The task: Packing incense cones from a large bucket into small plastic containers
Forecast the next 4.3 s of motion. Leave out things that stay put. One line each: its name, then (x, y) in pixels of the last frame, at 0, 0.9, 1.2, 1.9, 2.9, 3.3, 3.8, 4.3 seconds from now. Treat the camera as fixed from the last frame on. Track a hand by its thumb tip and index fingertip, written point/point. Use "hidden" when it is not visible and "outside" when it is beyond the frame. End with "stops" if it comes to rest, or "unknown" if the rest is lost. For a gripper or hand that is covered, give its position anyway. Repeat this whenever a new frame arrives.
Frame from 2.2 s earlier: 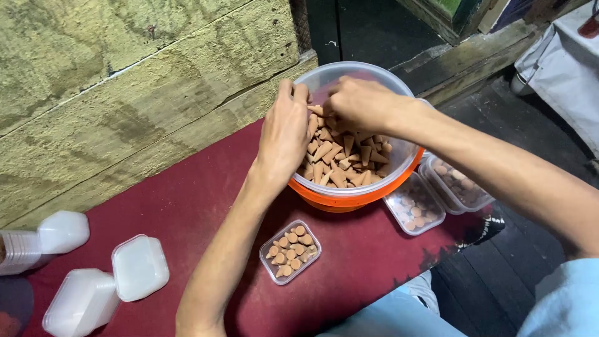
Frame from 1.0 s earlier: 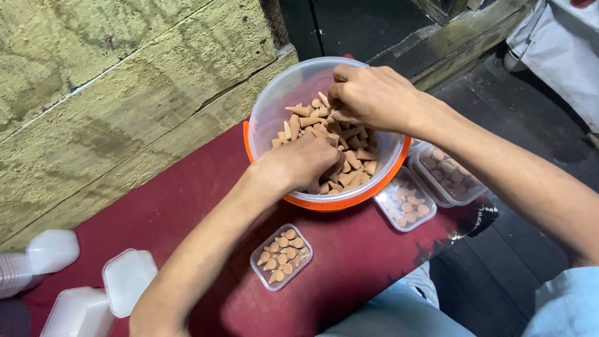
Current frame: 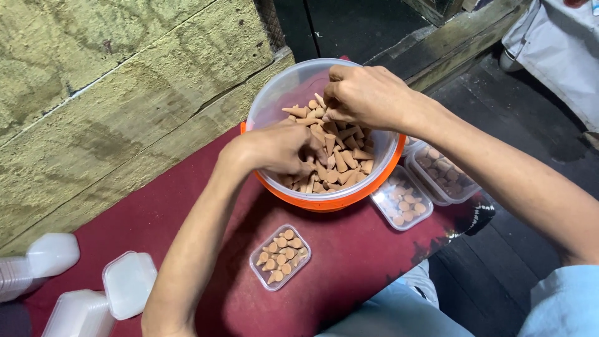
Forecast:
brown incense cone: hidden hidden (326, 172) hidden (329, 151) (303, 140) (292, 186) (263, 270)
brown incense cone: hidden hidden hidden (330, 91) (334, 85) (326, 92) (326, 185) (305, 271)
left hand: (302, 169)/(326, 166) (313, 171)/(324, 160) (317, 175)/(322, 165) (342, 155)/(340, 150) (328, 165)/(329, 147) (301, 139)/(308, 121) (283, 198)/(283, 170) (256, 275)/(256, 256)
right hand: (329, 115)/(336, 100) (329, 110)/(337, 99) (340, 106)/(340, 100) (328, 90)/(325, 85) (331, 101)/(324, 81) (322, 108)/(317, 84) (334, 189)/(310, 174) (304, 282)/(287, 270)

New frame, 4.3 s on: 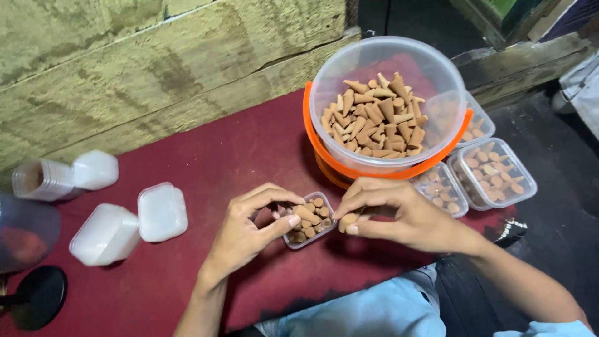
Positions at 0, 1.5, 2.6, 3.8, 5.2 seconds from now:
brown incense cone: (348, 222) (331, 217) hidden hidden hidden
left hand: (299, 217)/(302, 201) (313, 229)/(312, 231) (321, 221)/(314, 224) (319, 217)/(314, 222) (308, 233)/(304, 228)
right hand: (345, 231)/(331, 218) (332, 219)/(330, 211) (335, 226)/(337, 225) (331, 213)/(337, 218) (325, 227)/(322, 220)

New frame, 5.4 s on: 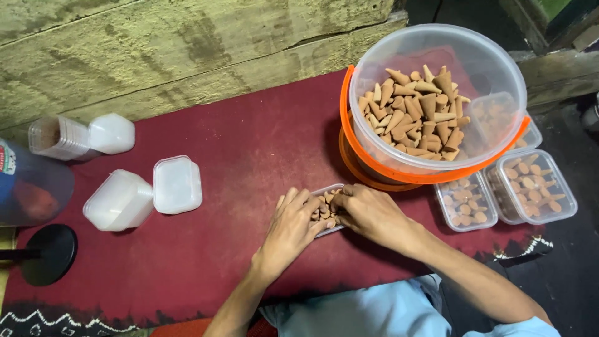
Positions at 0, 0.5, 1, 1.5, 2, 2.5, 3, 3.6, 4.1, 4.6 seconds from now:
small clear plastic container of incense cones: (327, 211) (320, 213) (317, 211) (326, 211) (323, 210) (327, 210) (326, 210) (320, 211) (315, 212) (311, 213)
left hand: (328, 224)/(323, 213) (314, 226)/(313, 212) (311, 228)/(308, 216) (314, 228)/(312, 204) (323, 220)/(317, 205) (320, 219)/(322, 208) (322, 239)/(319, 221) (307, 226)/(308, 214) (299, 230)/(301, 222) (298, 226)/(299, 218)
right hand: (339, 221)/(339, 211) (333, 223)/(331, 216) (325, 219)/(320, 206) (345, 204)/(337, 194) (337, 213)/(333, 205) (337, 211)/(333, 203) (344, 211)/(343, 207) (333, 214)/(329, 206) (324, 215)/(319, 204) (310, 230)/(305, 217)

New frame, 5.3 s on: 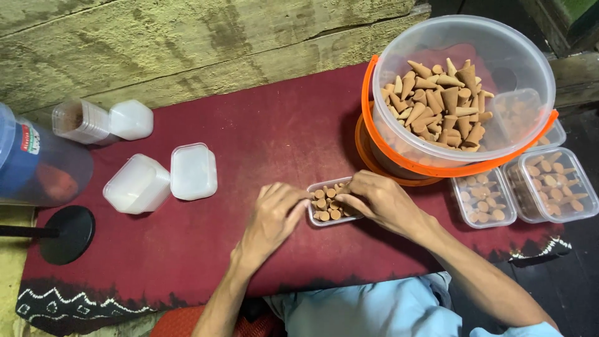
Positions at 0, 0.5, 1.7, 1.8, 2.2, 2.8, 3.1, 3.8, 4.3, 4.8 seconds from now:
clear plastic lid: (194, 171) (194, 171) (186, 169) (188, 170) (200, 169) (280, 176) (317, 187) (337, 196) stops
left hand: (306, 202)/(310, 199) (203, 209)/(201, 201) (172, 200)/(158, 186) (173, 201)/(163, 186) (184, 194)/(185, 191) (246, 176)/(248, 166) (286, 179)/(290, 172) (306, 185)/(311, 183) (308, 187)/(312, 185) (310, 188)/(312, 185)
right hand: (340, 199)/(346, 201) (272, 164)/(275, 158) (201, 142)/(198, 144) (200, 142)/(195, 141) (219, 143)/(215, 144) (291, 146)/(285, 140) (330, 162)/(328, 158) (352, 175)/(350, 176) stops

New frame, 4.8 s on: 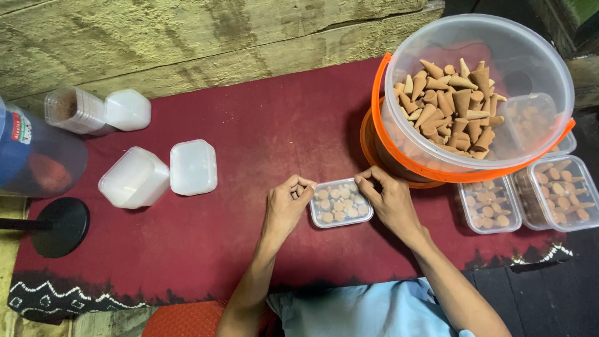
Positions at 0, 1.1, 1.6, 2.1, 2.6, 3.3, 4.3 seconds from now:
small clear plastic container of incense cones: (342, 204) (339, 206) (335, 205) (335, 202) (334, 196) (332, 193) (333, 185)
clear plastic lid: (341, 202) (338, 204) (335, 203) (334, 200) (333, 194) (332, 191) (332, 183)
left hand: (311, 189)/(313, 186) (326, 189)/(324, 191) (323, 188)/(322, 188) (308, 184)/(306, 197) (305, 182)/(306, 190) (305, 186)/(304, 195) (305, 188)/(308, 193)
right hand: (354, 179)/(354, 182) (340, 183)/(345, 189) (341, 182)/(347, 189) (349, 178)/(358, 193) (355, 172)/(363, 188) (357, 177)/(361, 193) (360, 183)/(361, 197)

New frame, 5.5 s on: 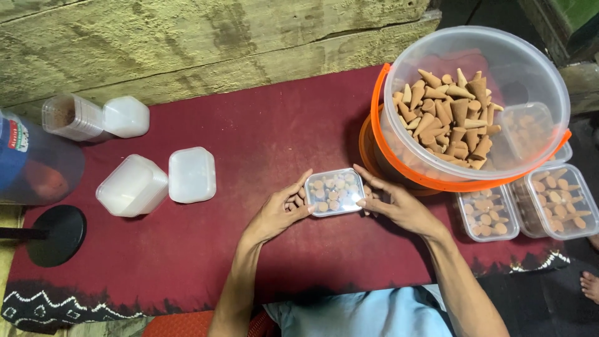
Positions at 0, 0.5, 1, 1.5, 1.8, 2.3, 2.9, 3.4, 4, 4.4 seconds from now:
small clear plastic container of incense cones: (335, 193) (335, 193) (336, 194) (324, 204) (311, 211) (312, 211) (308, 213) (309, 213) stops
clear plastic lid: (335, 191) (335, 191) (336, 192) (324, 202) (310, 209) (312, 209) (308, 212) (309, 211) stops
left hand: (313, 212)/(310, 172) (316, 219)/(309, 172) (322, 217)/(310, 172) (315, 228)/(296, 182) (306, 237)/(285, 189) (294, 234)/(286, 191) (306, 245)/(284, 189) (305, 241)/(288, 189) (291, 231)/(288, 190) (286, 215)/(287, 189)
right hand: (362, 204)/(358, 167) (352, 209)/(355, 159) (343, 213)/(350, 162) (327, 223)/(339, 172) (314, 231)/(324, 180) (336, 227)/(327, 183) (315, 235)/(324, 186) (327, 233)/(322, 184) (337, 215)/(327, 183) (333, 200)/(325, 186)

